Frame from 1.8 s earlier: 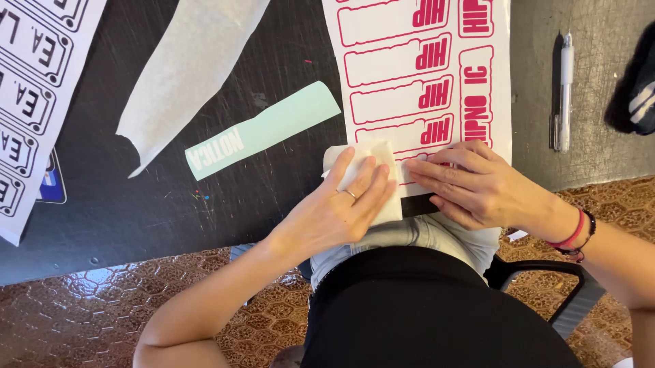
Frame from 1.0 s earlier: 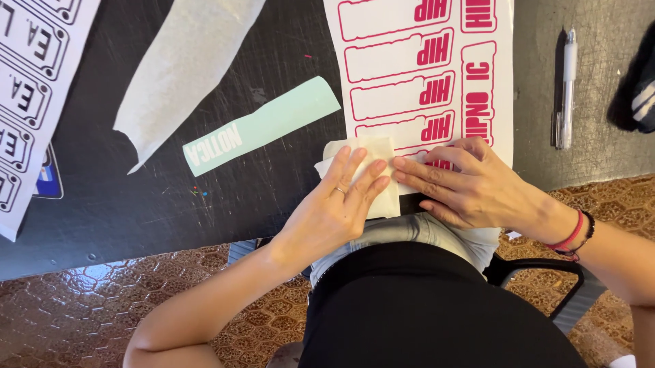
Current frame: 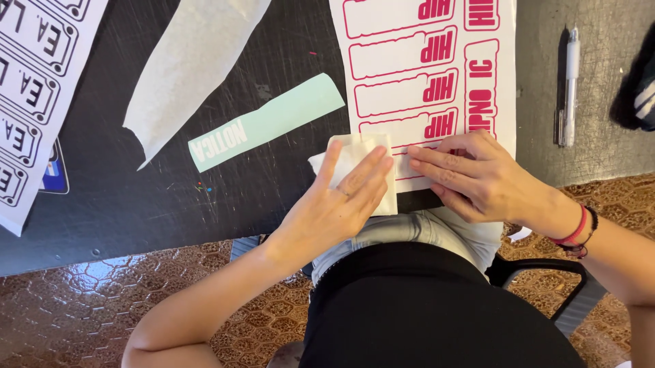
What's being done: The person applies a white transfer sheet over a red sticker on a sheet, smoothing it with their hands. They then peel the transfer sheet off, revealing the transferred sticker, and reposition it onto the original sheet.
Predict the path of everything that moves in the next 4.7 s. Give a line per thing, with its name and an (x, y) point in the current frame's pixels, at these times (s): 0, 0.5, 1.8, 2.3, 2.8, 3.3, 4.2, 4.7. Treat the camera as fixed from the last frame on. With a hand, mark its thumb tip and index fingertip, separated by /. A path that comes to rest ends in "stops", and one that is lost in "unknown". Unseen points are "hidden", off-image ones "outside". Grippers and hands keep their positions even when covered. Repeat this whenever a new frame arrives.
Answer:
left hand: (370, 195)/(388, 177) (370, 195)/(386, 180) (367, 198)/(385, 179) (365, 200)/(384, 184) (358, 204)/(377, 188) (359, 209)/(379, 186) (361, 230)/(375, 182) (357, 244)/(372, 185)
right hand: (433, 183)/(412, 165) (422, 197)/(405, 175) (412, 200)/(388, 169) (412, 194)/(389, 172) (411, 192)/(390, 171) (411, 197)/(394, 175) (410, 203)/(386, 170) (410, 204)/(384, 172)

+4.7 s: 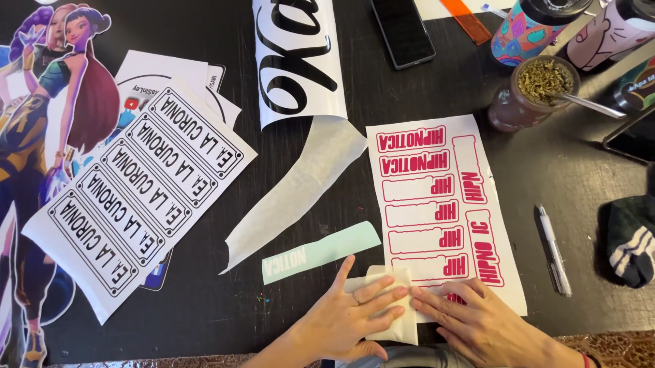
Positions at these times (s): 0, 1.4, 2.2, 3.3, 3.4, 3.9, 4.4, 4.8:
white translucent transfer sheet: (387, 304) (378, 296) (371, 296) stops
right hand: (435, 331)/(412, 298) (461, 307)/(434, 289) (432, 320)/(408, 298) (427, 345)/(405, 299) (426, 346)/(403, 298) (427, 339)/(411, 287) (425, 337)/(404, 291) (423, 330)/(402, 291)

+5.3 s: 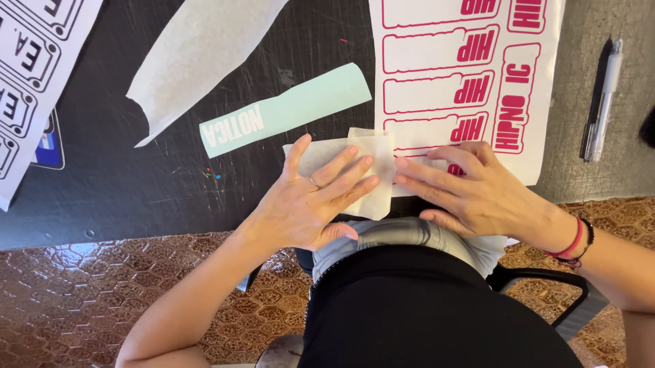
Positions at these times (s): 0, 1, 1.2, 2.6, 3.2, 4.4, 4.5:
white translucent transfer sheet: (346, 172) (333, 173) (323, 174) (261, 194) (174, 183) (243, 154) (255, 149)
left hand: (362, 238)/(374, 176) (348, 235)/(357, 177) (343, 237)/(347, 179) (213, 230)/(216, 220) (192, 212)/(164, 164) (229, 163)/(225, 131) (235, 162)/(232, 136)
right hand: (421, 218)/(397, 178) (418, 205)/(391, 176) (418, 207)/(392, 177) unknown

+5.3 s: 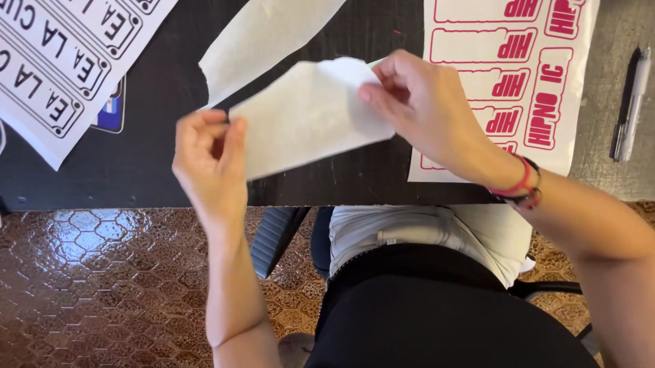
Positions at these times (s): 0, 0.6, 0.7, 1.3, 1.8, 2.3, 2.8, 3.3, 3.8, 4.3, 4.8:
white translucent transfer sheet: (310, 118) (310, 94) (310, 94) (315, 92) (305, 100) (315, 115) (319, 118) stops
left hand: (242, 121)/(228, 119) (252, 94)/(242, 88) (252, 94)/(242, 88) (357, 136)/(308, 93) (276, 132)/(283, 141) (296, 152)/(304, 157) (300, 156)/(307, 159) (298, 155)/(306, 159) (296, 156)/(304, 155) (355, 166)/(310, 104) (340, 175)/(281, 104)
right hand: (363, 91)/(374, 91) (356, 71)/(376, 75) (356, 73)/(374, 76) (355, 74)/(374, 75) (351, 77)/(371, 78) (360, 86)/(376, 87) (360, 89)/(374, 89) (358, 91)/(373, 92) stops

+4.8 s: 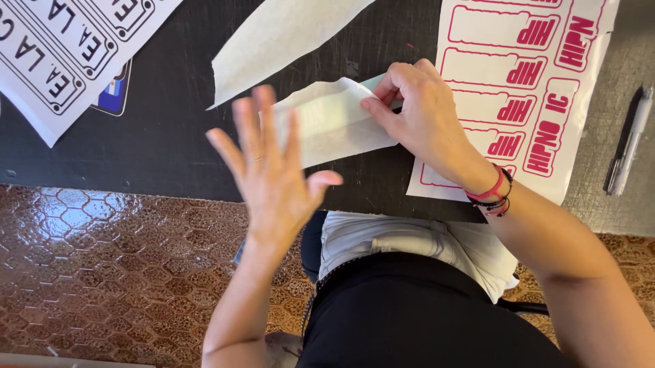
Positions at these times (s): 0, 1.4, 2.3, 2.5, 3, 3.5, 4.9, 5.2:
white translucent transfer sheet: (325, 125) (323, 121) (326, 123) (323, 120) (319, 128) (314, 126) (320, 123) (373, 127)
left hand: (342, 184)/(290, 107) (370, 171)/(317, 90) (333, 181)/(319, 107) (317, 183)/(305, 118) (312, 194)/(293, 134) (311, 188)/(292, 139) (321, 189)/(296, 130) (360, 211)/(338, 150)
right hand: (365, 103)/(381, 105) (371, 105)/(380, 106) (371, 105)/(379, 106) (370, 107)/(377, 101) (357, 109)/(367, 106) (337, 101)/(350, 108) (339, 103)/(337, 101) (399, 106)/(413, 107)

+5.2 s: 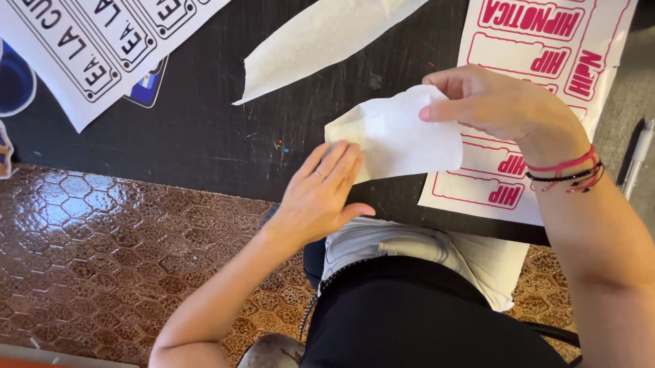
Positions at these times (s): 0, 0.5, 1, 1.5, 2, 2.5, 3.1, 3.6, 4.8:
white translucent transfer sheet: (394, 135) (390, 144) (392, 151) (399, 151) (416, 144) (454, 150) (385, 127) (386, 122) (388, 135)
left hand: (376, 213)/(358, 154) (377, 193)/(360, 152) (351, 175)/(339, 152) (344, 172)/(331, 155) (359, 159)/(317, 75) (387, 168)/(380, 98) (316, 130)/(323, 127) (336, 140)/(333, 122) (330, 151)/(290, 125)
right hand: (420, 117)/(433, 119) (416, 132)/(424, 125) (424, 143)/(435, 141) (434, 142)/(441, 136) (470, 129)/(460, 130) (532, 135)/(541, 125) (423, 98)/(436, 101) (415, 97)/(418, 96) (435, 114)/(429, 116)

